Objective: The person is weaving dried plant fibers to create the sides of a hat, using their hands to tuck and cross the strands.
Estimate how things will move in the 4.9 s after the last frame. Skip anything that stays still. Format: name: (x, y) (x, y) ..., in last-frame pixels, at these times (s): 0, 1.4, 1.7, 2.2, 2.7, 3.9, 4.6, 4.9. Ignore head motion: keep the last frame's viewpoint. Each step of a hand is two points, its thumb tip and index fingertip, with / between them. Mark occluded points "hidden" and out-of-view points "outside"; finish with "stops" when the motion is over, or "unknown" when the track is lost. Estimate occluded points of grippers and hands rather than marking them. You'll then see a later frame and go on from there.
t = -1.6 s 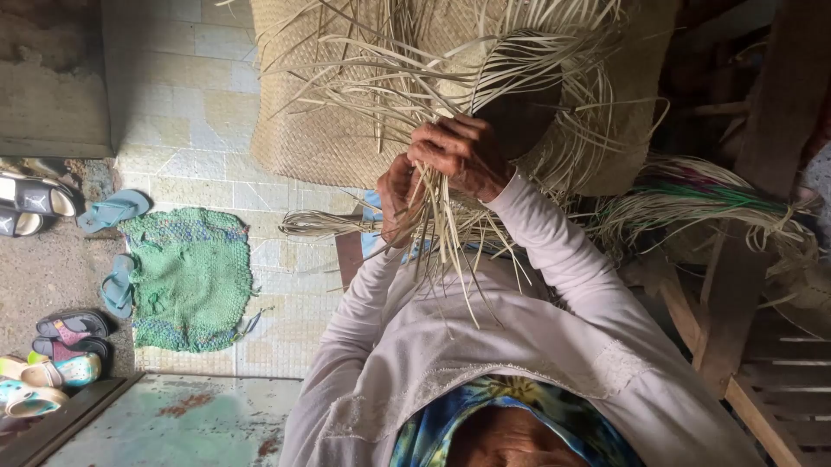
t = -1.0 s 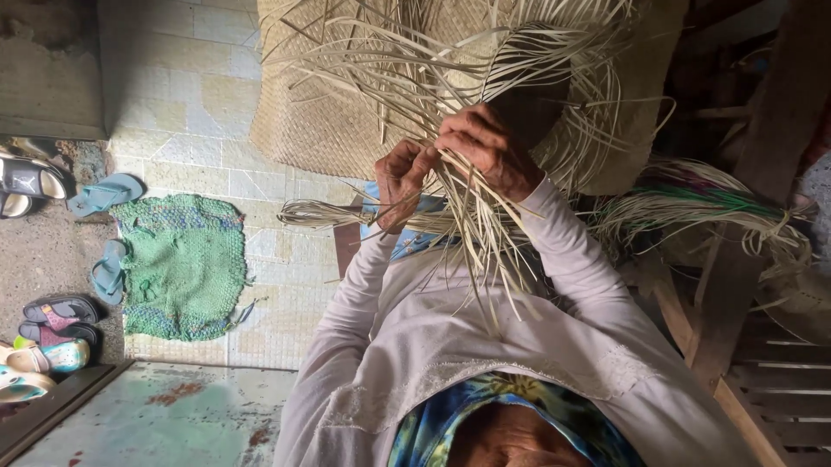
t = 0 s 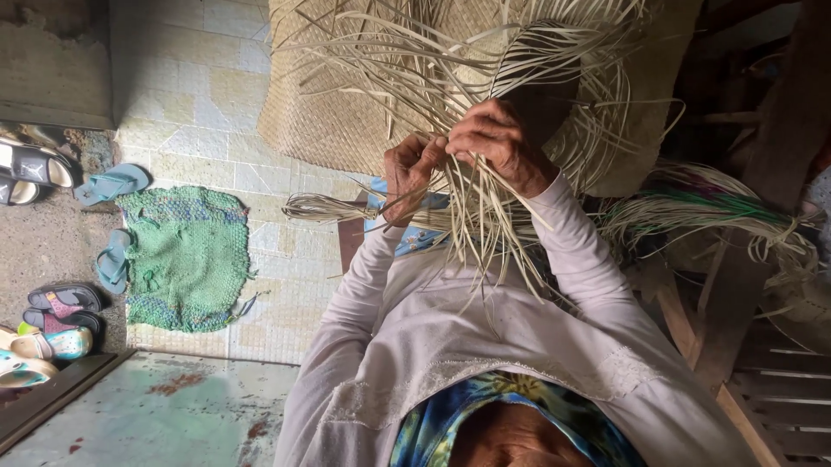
left hand: (447, 138)/(446, 156) (439, 141)/(442, 137) (442, 134)/(446, 143) (447, 133)/(446, 147) (448, 136)/(448, 154) (454, 126)/(459, 132) (458, 124)/(459, 128) (452, 125)/(456, 135)
right hand: (449, 149)/(453, 148) (450, 119)/(442, 124) (447, 141)/(448, 136) (451, 141)/(453, 142) (443, 122)/(450, 123) (463, 122)/(462, 125) (462, 126)/(467, 128) (455, 129)/(460, 103)

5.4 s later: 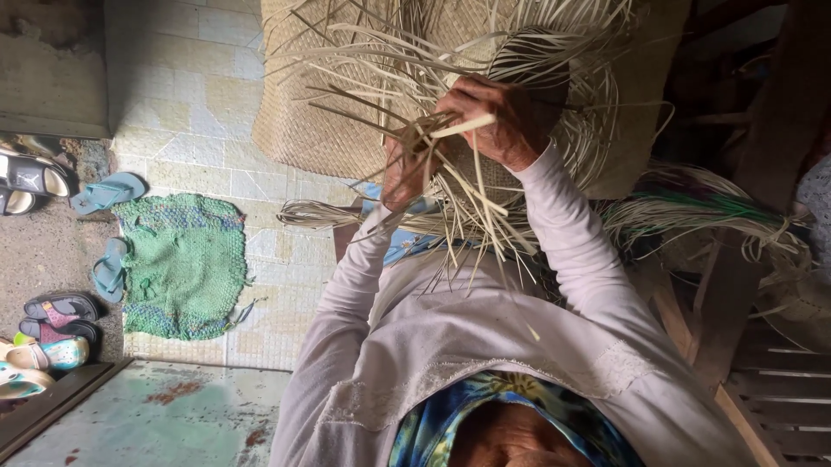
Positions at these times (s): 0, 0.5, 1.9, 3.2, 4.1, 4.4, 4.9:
left hand: (402, 179)/(422, 122) (446, 131)/(447, 139) (449, 123)/(445, 118) (463, 118)/(462, 119) (472, 125)/(460, 121) (464, 118)/(472, 111) (472, 112)/(468, 113)
right hand: (437, 108)/(445, 115) (454, 131)/(456, 139) (458, 111)/(464, 117) (464, 109)/(472, 114) (469, 118)/(473, 117) (467, 128)/(472, 134) (476, 121)/(481, 114)

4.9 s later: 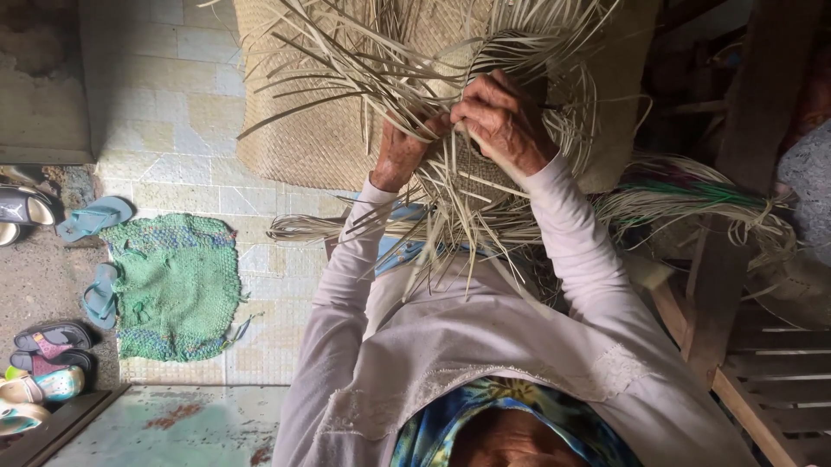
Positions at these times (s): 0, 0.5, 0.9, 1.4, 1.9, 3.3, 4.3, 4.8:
left hand: (450, 117)/(447, 117) (440, 109)/(437, 110) (439, 114)/(434, 120) (453, 113)/(450, 108) (439, 115)/(442, 100) (440, 107)/(452, 98) (421, 136)/(460, 115) (454, 109)/(450, 101)
right hand: (455, 125)/(459, 118) (434, 95)/(447, 97) (441, 113)/(447, 100) (444, 103)/(457, 104) (449, 111)/(449, 98) (491, 99)/(494, 100) (453, 211)/(426, 217) (450, 135)/(456, 97)

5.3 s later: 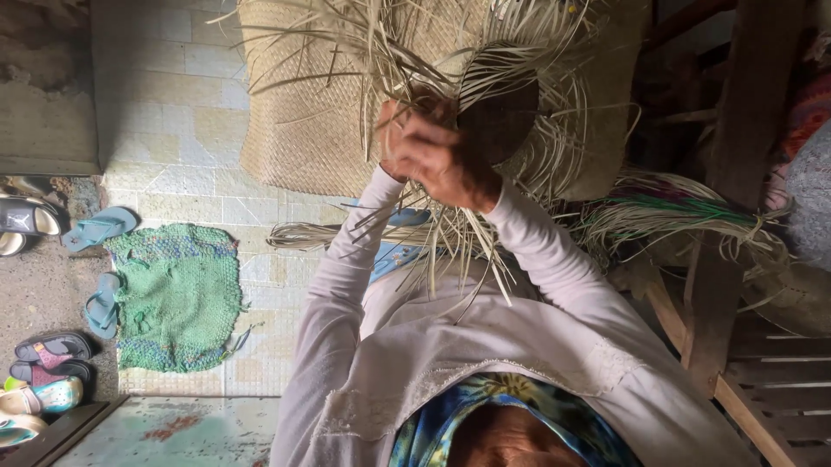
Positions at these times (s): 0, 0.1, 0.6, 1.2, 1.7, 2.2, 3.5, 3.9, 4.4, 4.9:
left hand: (443, 105)/(442, 111) (432, 117)/(431, 125) (411, 160)/(409, 156) (403, 163)/(401, 173) (394, 164)/(396, 169) (385, 175)/(400, 168) (378, 176)/(375, 180) (401, 172)/(403, 170) (411, 158)/(413, 162) (411, 160)/(414, 167)
right hand: (390, 162)/(396, 164) (369, 186)/(377, 186) (375, 225)/(377, 220) (450, 139)/(418, 139) (440, 116)/(446, 111) (423, 147)/(421, 139) (402, 152)/(399, 157) (403, 167)/(411, 168) (402, 152)/(402, 137) (417, 172)/(415, 161)

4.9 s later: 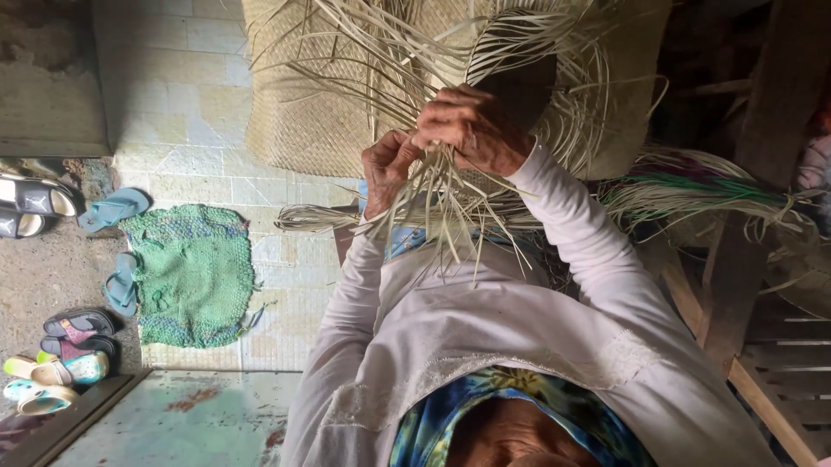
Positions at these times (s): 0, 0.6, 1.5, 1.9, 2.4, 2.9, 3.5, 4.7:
left hand: (418, 140)/(421, 148) (415, 139)/(421, 146) (424, 132)/(427, 144) (417, 127)/(425, 129) (428, 124)/(432, 136) (426, 123)/(424, 140) (435, 127)/(433, 134) (429, 112)/(433, 121)
right hand: (424, 152)/(422, 141) (429, 136)/(425, 137) (424, 119)/(428, 124) (422, 121)/(422, 114) (421, 102)/(426, 102) (414, 104)/(421, 99) (431, 111)/(439, 113) (436, 119)/(440, 114)

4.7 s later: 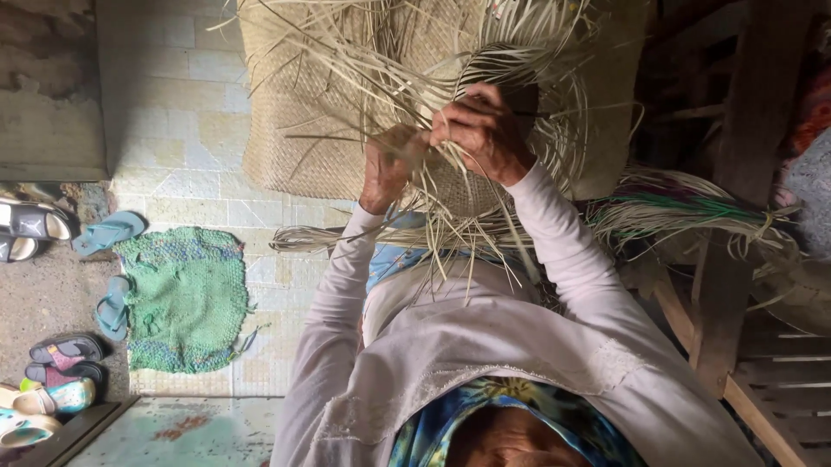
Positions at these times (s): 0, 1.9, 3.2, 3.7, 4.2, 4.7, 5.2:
left hand: (420, 135)/(425, 143) (426, 123)/(432, 129) (390, 154)/(406, 120) (420, 121)/(416, 118) (438, 112)/(446, 115) (439, 128)/(443, 117) (436, 130)/(443, 126)
right hand: (427, 141)/(430, 137) (428, 121)/(439, 105) (441, 100)/(458, 101) (446, 111)/(453, 106) (455, 92)/(459, 97) (467, 131)/(456, 135) (475, 110)/(473, 109)

